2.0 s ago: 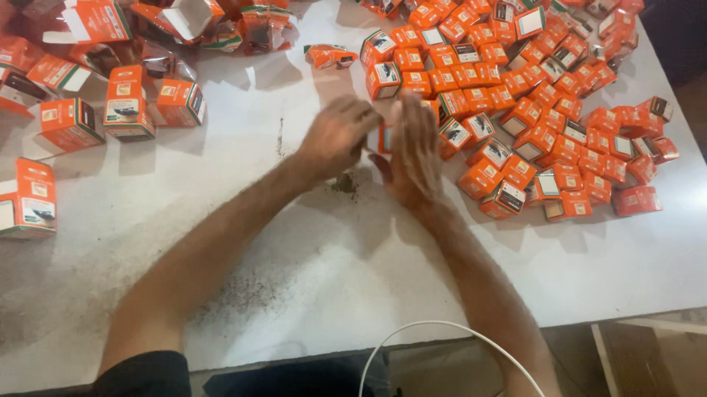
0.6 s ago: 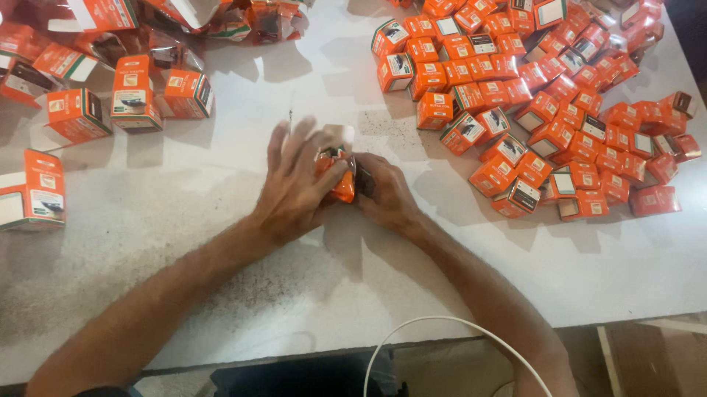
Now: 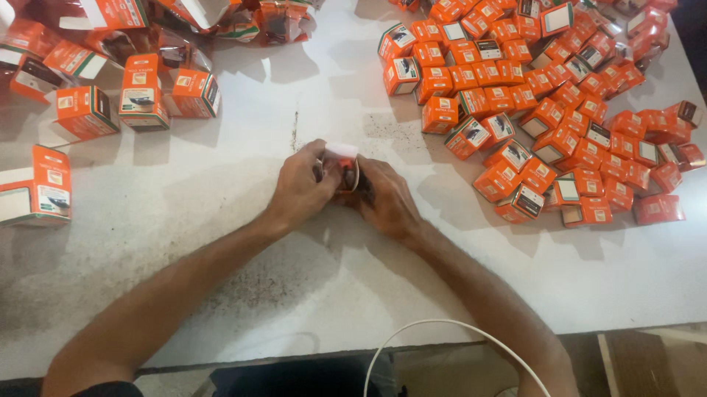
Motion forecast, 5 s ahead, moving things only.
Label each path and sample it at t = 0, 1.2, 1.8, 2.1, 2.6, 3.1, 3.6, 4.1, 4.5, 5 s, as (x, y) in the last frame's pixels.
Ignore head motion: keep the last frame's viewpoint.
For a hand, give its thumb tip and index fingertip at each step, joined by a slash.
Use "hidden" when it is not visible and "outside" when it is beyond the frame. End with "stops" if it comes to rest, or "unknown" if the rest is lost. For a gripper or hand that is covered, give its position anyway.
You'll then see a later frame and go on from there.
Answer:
small orange carton: (346, 176) (349, 175) (359, 177) (385, 132) (416, 100) stops
small orange carton: (194, 94) (194, 94) (194, 94) (194, 94) (365, 155) (345, 169) (353, 176) (349, 170) (345, 169) (337, 170)
orange plastic packet: hidden hidden hidden hidden (186, 61) (276, 117) (346, 171) (343, 166) (342, 170) hidden
left hand: (337, 167)/(326, 156) (338, 187)/(342, 172) (343, 189)/(348, 176) (298, 155)/(286, 117) (296, 130)/(317, 102) (273, 126)/(271, 106) (341, 198)/(348, 163) (344, 171)/(348, 156) (341, 168)/(332, 154) (331, 160)/(336, 161)
right hand: (342, 197)/(350, 159) (354, 190)/(366, 162) (353, 191)/(362, 152) (370, 155)/(394, 117) (353, 175)/(358, 140) (343, 190)/(350, 157) (345, 192)/(348, 168) (344, 190)/(352, 162) (345, 192)/(360, 149) (351, 191)/(347, 155)

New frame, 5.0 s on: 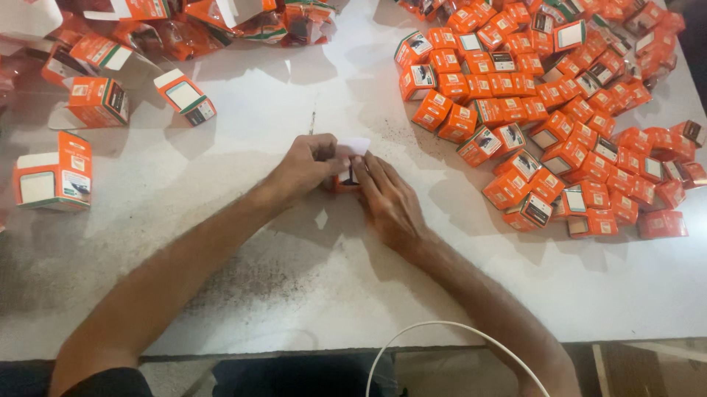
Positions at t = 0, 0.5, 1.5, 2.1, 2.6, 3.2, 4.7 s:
small orange carton: (349, 172) (361, 174) (427, 128) stops
small orange carton: (184, 97) (184, 97) (394, 154) (365, 160) (372, 180) (361, 173) (365, 173)
orange plastic packet: hidden hidden (305, 21) (319, 72) (373, 182) (359, 169) hidden
left hand: (343, 162)/(347, 163) (348, 185)/(358, 169) (356, 171)/(384, 129) (324, 89)/(324, 62) (363, 194)/(367, 179) (358, 184)/(360, 176) (352, 189)/(355, 173)
right hand: (361, 193)/(359, 157) (362, 194)/(376, 165) (370, 169)/(396, 129) (369, 179)/(374, 141) (356, 191)/(363, 161) (361, 194)/(368, 169) (360, 189)/(373, 154)

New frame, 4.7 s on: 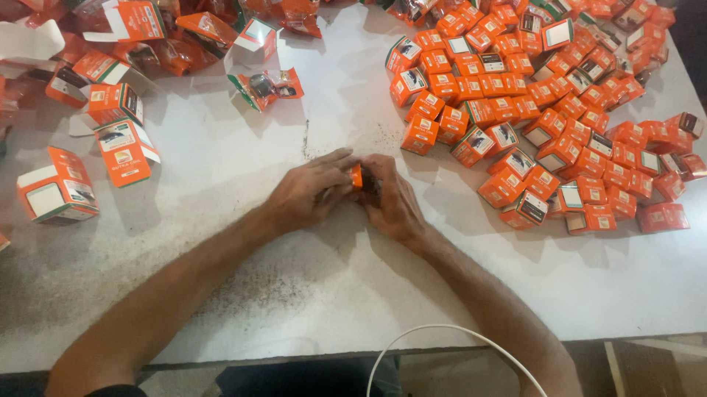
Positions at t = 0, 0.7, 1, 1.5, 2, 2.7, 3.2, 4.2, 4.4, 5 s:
small orange carton: (360, 178) (446, 143) (447, 155) stops
small orange carton: (254, 44) (303, 50) (379, 154) (363, 175) (357, 182) (338, 178) (340, 180) (376, 148) (384, 111) (384, 111)
small orange carton: hidden hidden hidden hidden hidden (175, 118) (175, 118) (175, 118) (185, 118) (347, 173)
orange plastic packet: (268, 88) (268, 88) (249, 87) (326, 159) (354, 183) hidden hidden hidden hidden hidden
left hand: (349, 194)/(351, 178) (272, 67)/(281, 64) (314, 112)/(313, 78) (322, 174)/(318, 158) (348, 196)/(351, 174) (336, 172)/(326, 170) (335, 172)/(336, 167) (290, 174)/(289, 140) (205, 133)/(189, 97) (313, 49)/(322, 3)
right hand: (357, 195)/(368, 159) (382, 159)/(409, 117) (365, 173)/(380, 141) (357, 194)/(363, 164) (350, 203)/(352, 168) (351, 209)/(351, 166) (350, 203)/(349, 176) (370, 168)/(388, 131) (362, 175)/(376, 136) (350, 195)/(358, 155)

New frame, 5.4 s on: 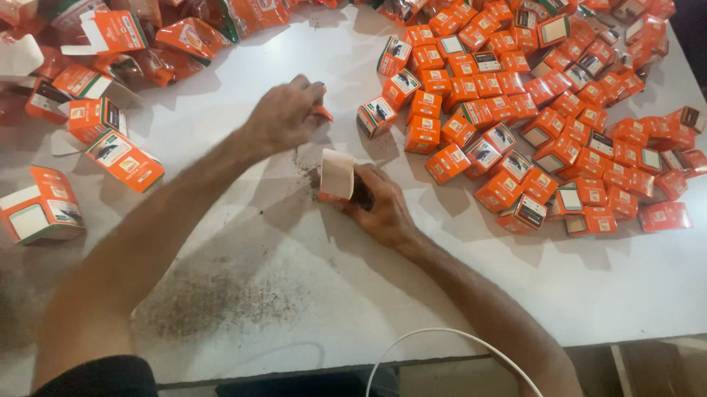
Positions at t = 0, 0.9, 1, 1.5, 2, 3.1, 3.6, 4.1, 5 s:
small orange carton: (337, 181) (345, 183) (344, 182) (343, 186) (337, 182) (342, 185) (362, 162) (396, 130) (396, 130)
small orange carton: (125, 161) (125, 161) (125, 161) (125, 161) (125, 161) (125, 161) (125, 161) (310, 214) (344, 202)
orange plastic packet: (318, 111) (336, 170) (334, 170) (339, 186) (338, 182) hidden hidden hidden hidden
left hand: (326, 117)/(320, 98) (344, 185)/(346, 165) (341, 186)/(343, 164) (335, 188)/(340, 169) (329, 172)/(323, 163) (335, 195)/(338, 182) (287, 192)/(291, 161) (308, 192)/(309, 177) (309, 192)/(311, 181)
right hand: (338, 204)/(347, 170) (343, 207)/(345, 171) (343, 205)/(346, 173) (339, 207)/(347, 174) (340, 204)/(353, 162) (344, 203)/(357, 177) (362, 172)/(377, 137) (329, 228)/(329, 169) (330, 218)/(334, 185)

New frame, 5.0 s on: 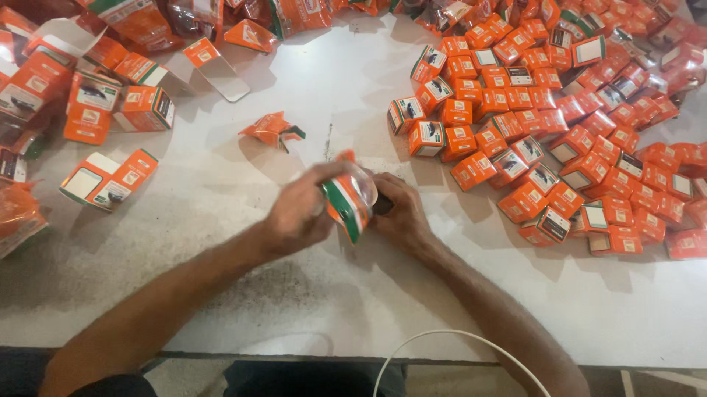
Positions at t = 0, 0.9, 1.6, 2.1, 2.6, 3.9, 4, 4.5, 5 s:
small orange carton: (373, 198) (369, 187) (375, 181) (373, 178) (373, 172) (366, 189) (366, 190) (366, 188) (453, 129)
orange plastic packet: (348, 198) (365, 182) (371, 180) (369, 177) (371, 175) hidden hidden hidden hidden
left hand: (337, 188)/(342, 177) (365, 192)/(369, 176) (368, 190)/(372, 172) (370, 189)/(370, 174) (361, 181)/(362, 155) (355, 187)/(364, 168) (352, 200)/(367, 177) (361, 216)/(357, 201) (361, 109)/(353, 66)
right hand: (352, 217)/(359, 185) (363, 210)/(369, 189) (373, 201)/(374, 181) (371, 202)/(375, 181) (374, 192)/(379, 177) (366, 206)/(373, 178) (369, 205)/(380, 174) (364, 211)/(377, 167) (438, 146)/(468, 110)

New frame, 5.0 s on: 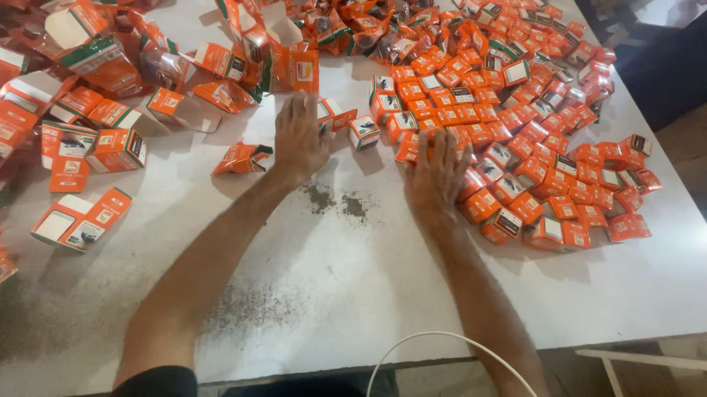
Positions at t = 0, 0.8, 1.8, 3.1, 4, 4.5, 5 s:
small orange carton: (331, 115) (304, 238) (338, 209) (327, 208) (330, 206) (367, 173) (396, 155)
orange plastic packet: (242, 159) (264, 171) (337, 217) (325, 209) hidden hidden hidden
left hand: (327, 137)/(316, 99) (257, 201)/(262, 163) (327, 224)/(334, 199) (310, 201)/(319, 198) (321, 220)/(330, 204) (324, 225)/(324, 204) (325, 220)/(327, 195)
right hand: (400, 164)/(423, 130) (328, 242)/(335, 178) (354, 198)/(330, 185) (332, 229)/(328, 204) (334, 225)/(347, 191) (353, 199)/(378, 164) (346, 198)/(360, 163)

